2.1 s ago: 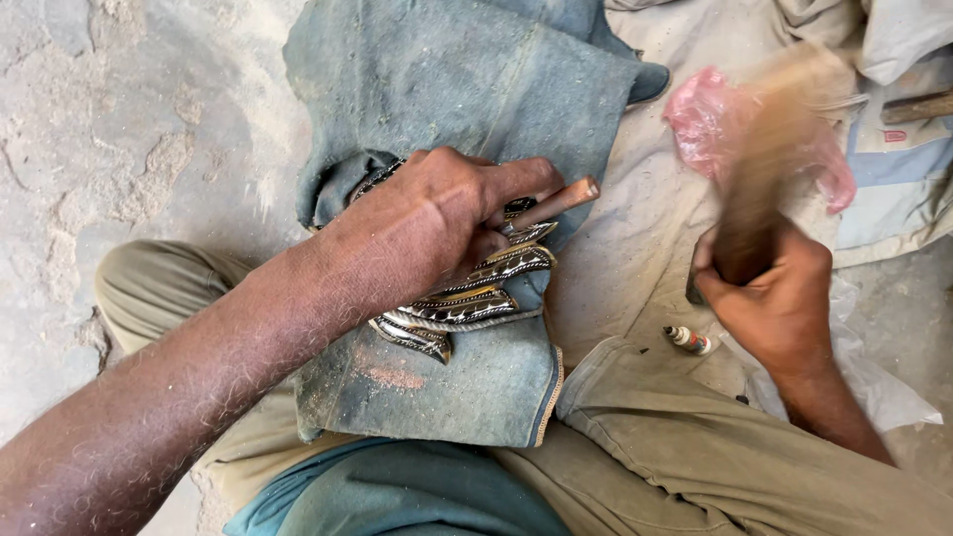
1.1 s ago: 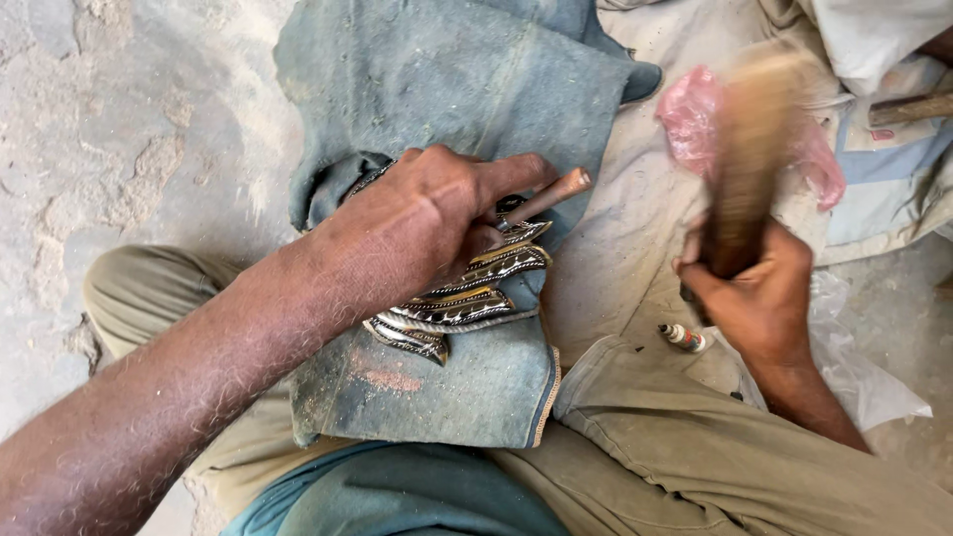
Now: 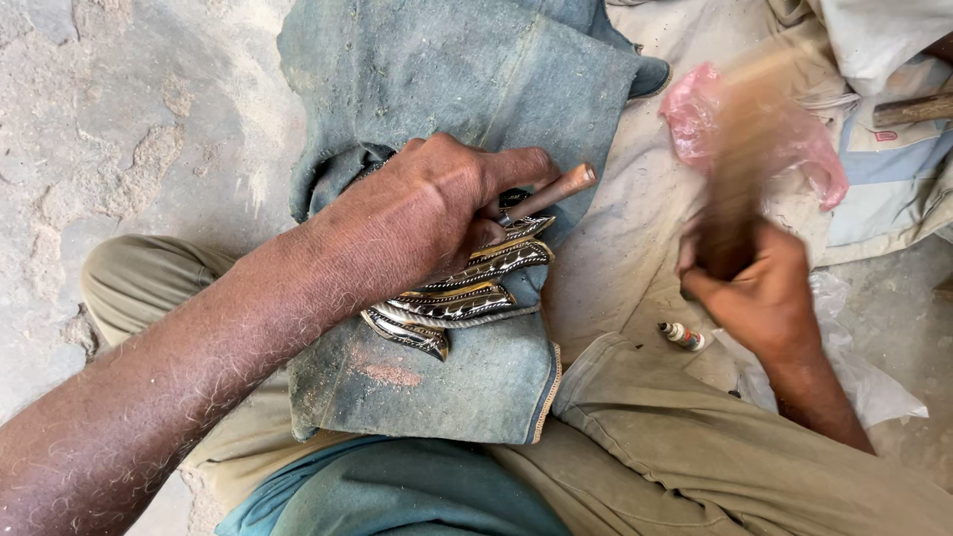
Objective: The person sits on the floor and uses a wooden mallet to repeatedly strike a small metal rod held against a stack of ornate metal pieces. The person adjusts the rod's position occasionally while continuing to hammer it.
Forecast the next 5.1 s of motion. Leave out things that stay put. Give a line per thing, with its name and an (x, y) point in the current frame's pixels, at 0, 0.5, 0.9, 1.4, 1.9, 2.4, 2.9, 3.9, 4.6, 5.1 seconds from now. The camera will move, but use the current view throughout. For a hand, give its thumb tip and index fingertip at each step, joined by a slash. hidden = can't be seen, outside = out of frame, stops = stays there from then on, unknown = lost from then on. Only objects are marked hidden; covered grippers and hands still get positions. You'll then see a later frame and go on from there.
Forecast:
wooden mallet stick: (742, 167) (678, 190) (830, 185) (839, 180) (737, 206) (846, 251) (853, 182) (706, 208) (756, 181) (681, 208)
small metal rod (chisel): (548, 195) (548, 190) (550, 196) (552, 196) (534, 222) (577, 188) (582, 195) (578, 201) (573, 187) (571, 183)
left hand: (501, 226)/(556, 170) (517, 226)/(552, 171) (501, 228)/(551, 168) (504, 225)/(554, 180) (501, 231)/(555, 195) (522, 226)/(582, 172) (528, 229)/(592, 169) (530, 232)/(594, 175) (519, 208)/(585, 157) (517, 193)/(574, 152)
right hand: (684, 265)/(697, 228) (691, 264)/(700, 238) (698, 253)/(713, 238) (701, 257)/(723, 236) (700, 256)/(721, 240) (744, 268)/(800, 229) (716, 269)/(738, 243) (696, 275)/(716, 261) (688, 279)/(702, 250) (686, 280)/(698, 244)

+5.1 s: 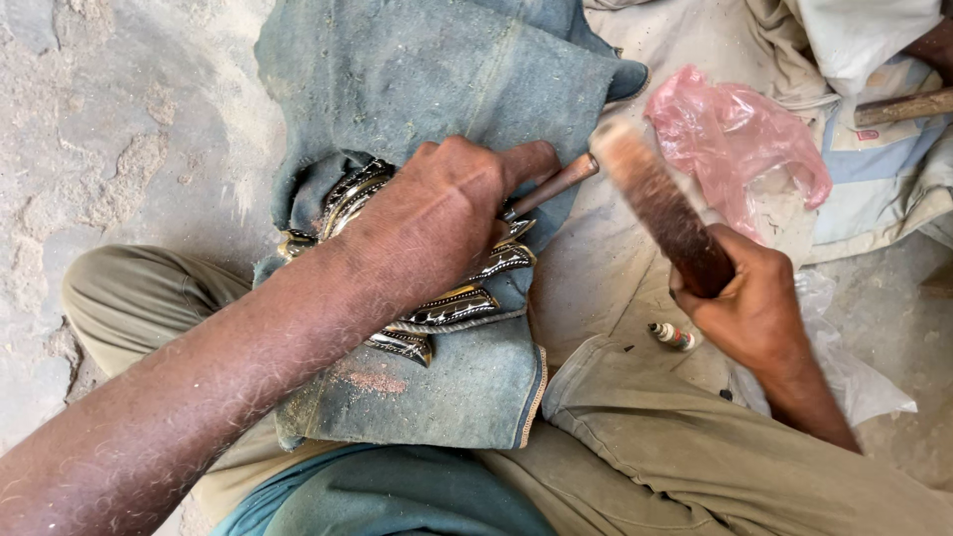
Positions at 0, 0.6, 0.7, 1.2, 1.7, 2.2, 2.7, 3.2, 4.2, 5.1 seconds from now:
wooden mallet stick: (664, 208) (752, 168) (665, 203) (803, 162) (783, 145) (661, 183) (780, 155) (696, 194) (752, 133) (664, 165)
small metal rod (chisel): (552, 186) (543, 184) (547, 186) (539, 177) (536, 179) (534, 174) (535, 183) (467, 129) (529, 182) (527, 176)
left hand: (499, 197)/(555, 155) (500, 207)/(554, 162) (499, 211)/(551, 164) (499, 200)/(549, 149) (497, 199)/(539, 158) (495, 218)/(532, 157) (495, 220)/(534, 161) (450, 194)/(454, 137) (483, 225)/(520, 184) (498, 220)/(526, 171)
right hand: (671, 279)/(682, 244) (679, 276)/(687, 240) (677, 278)/(684, 241) (690, 256)/(701, 219) (681, 253)/(690, 210) (695, 254)/(697, 218) (701, 250)/(711, 217) (655, 280)/(661, 243) (703, 245)/(714, 218) (693, 267)/(688, 232)

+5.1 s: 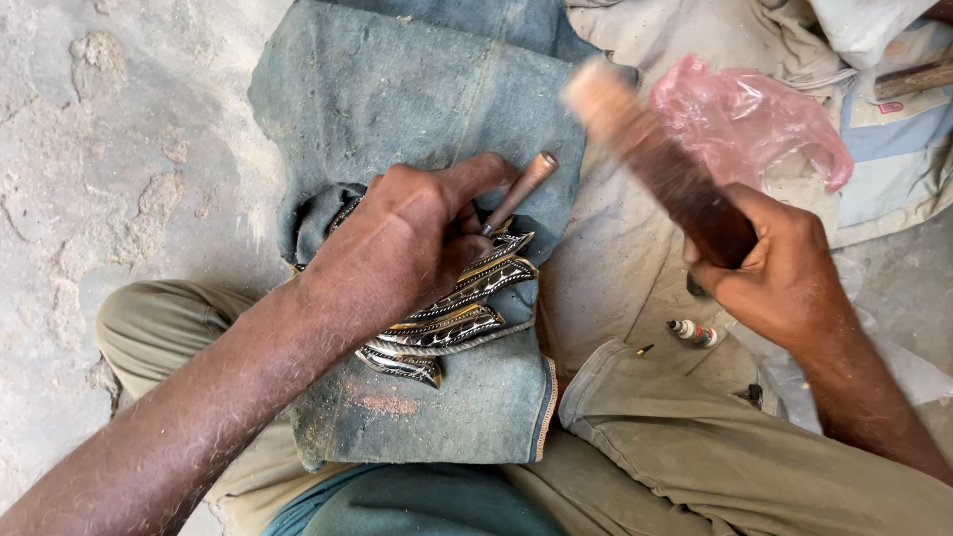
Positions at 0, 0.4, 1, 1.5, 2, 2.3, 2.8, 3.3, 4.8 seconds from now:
wooden mallet stick: (666, 167) (654, 195) (822, 168) (688, 151) (826, 136) (852, 154) (846, 148) (829, 213) (655, 218)
small metal rod (chisel): (518, 194) (521, 193) (520, 190) (515, 185) (513, 184) (521, 188) (529, 191) (508, 195) (511, 241)
left hand: (493, 239)/(517, 189) (486, 242)/(518, 183) (485, 237)/(515, 171) (479, 227)/(513, 169) (488, 239)/(499, 189) (491, 240)/(514, 187) (493, 234)/(530, 168) (467, 239)/(509, 191) (477, 271)/(527, 230)
right hand: (702, 269)/(695, 234) (704, 264)/(703, 241) (717, 236)/(724, 232) (701, 254)/(704, 228) (738, 235)/(757, 212) (740, 228)/(756, 198) (736, 236)/(762, 204) (731, 261)/(765, 244) (663, 264)/(677, 249)

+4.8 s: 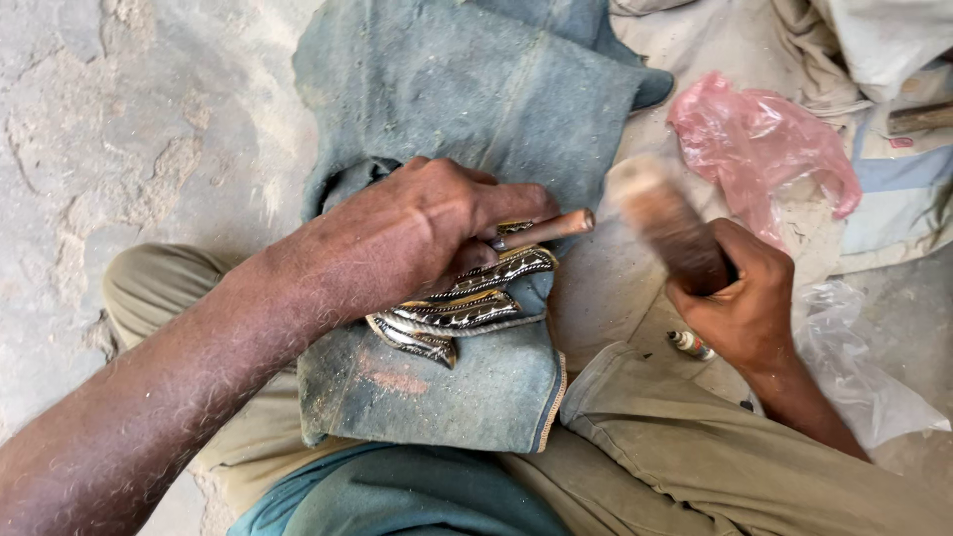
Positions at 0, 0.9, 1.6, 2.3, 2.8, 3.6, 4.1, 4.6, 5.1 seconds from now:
wooden mallet stick: (673, 226) (817, 233) (732, 250) (825, 232) (675, 167) (675, 160) (788, 138) (697, 147) (747, 133)
small metal rod (chisel): (543, 231) (550, 237) (546, 245) (467, 183) (471, 196) (481, 193) (486, 211) (486, 208) (480, 203)
left hand: (507, 257)/(560, 221) (502, 258)/(563, 228) (489, 259)/(562, 235) (460, 245)/(447, 197) (460, 249)/(457, 200) (461, 249)/(475, 194) stops
right hand: (677, 272)/(693, 257) (669, 269)/(685, 258) (661, 265)/(684, 253) (742, 255)/(780, 200) (720, 246)/(731, 139) (705, 258)/(717, 161) (702, 251)/(731, 190) (712, 256)/(717, 193) (695, 235)/(725, 176)

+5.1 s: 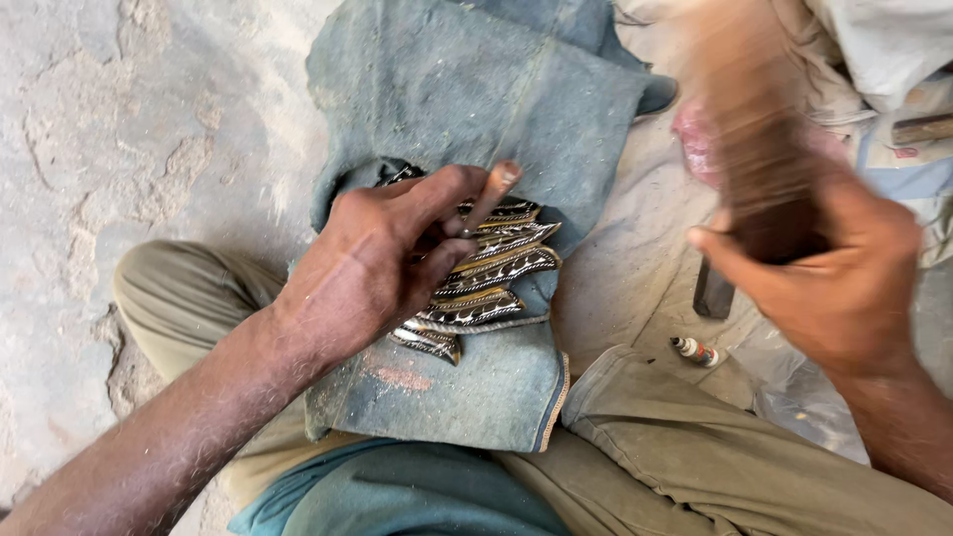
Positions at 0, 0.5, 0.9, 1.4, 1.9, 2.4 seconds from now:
wooden mallet stick: (756, 134) (659, 170) (740, 158) (858, 214) (804, 236) (808, 234)
small metal rod (chisel): (490, 197) (493, 202) (506, 211) (510, 221) (540, 220) (558, 228)
left hand: (472, 244)/(487, 189) (474, 243)/(494, 189) (471, 245)/(497, 200) (471, 252)/(502, 212) (493, 252)/(545, 212) (530, 242)/(569, 209)
right hand: (703, 235)/(734, 177) (698, 245)/(720, 168) (698, 237)/(719, 199) (710, 234)/(747, 201) (727, 267)/(766, 207) (663, 265)/(693, 250)

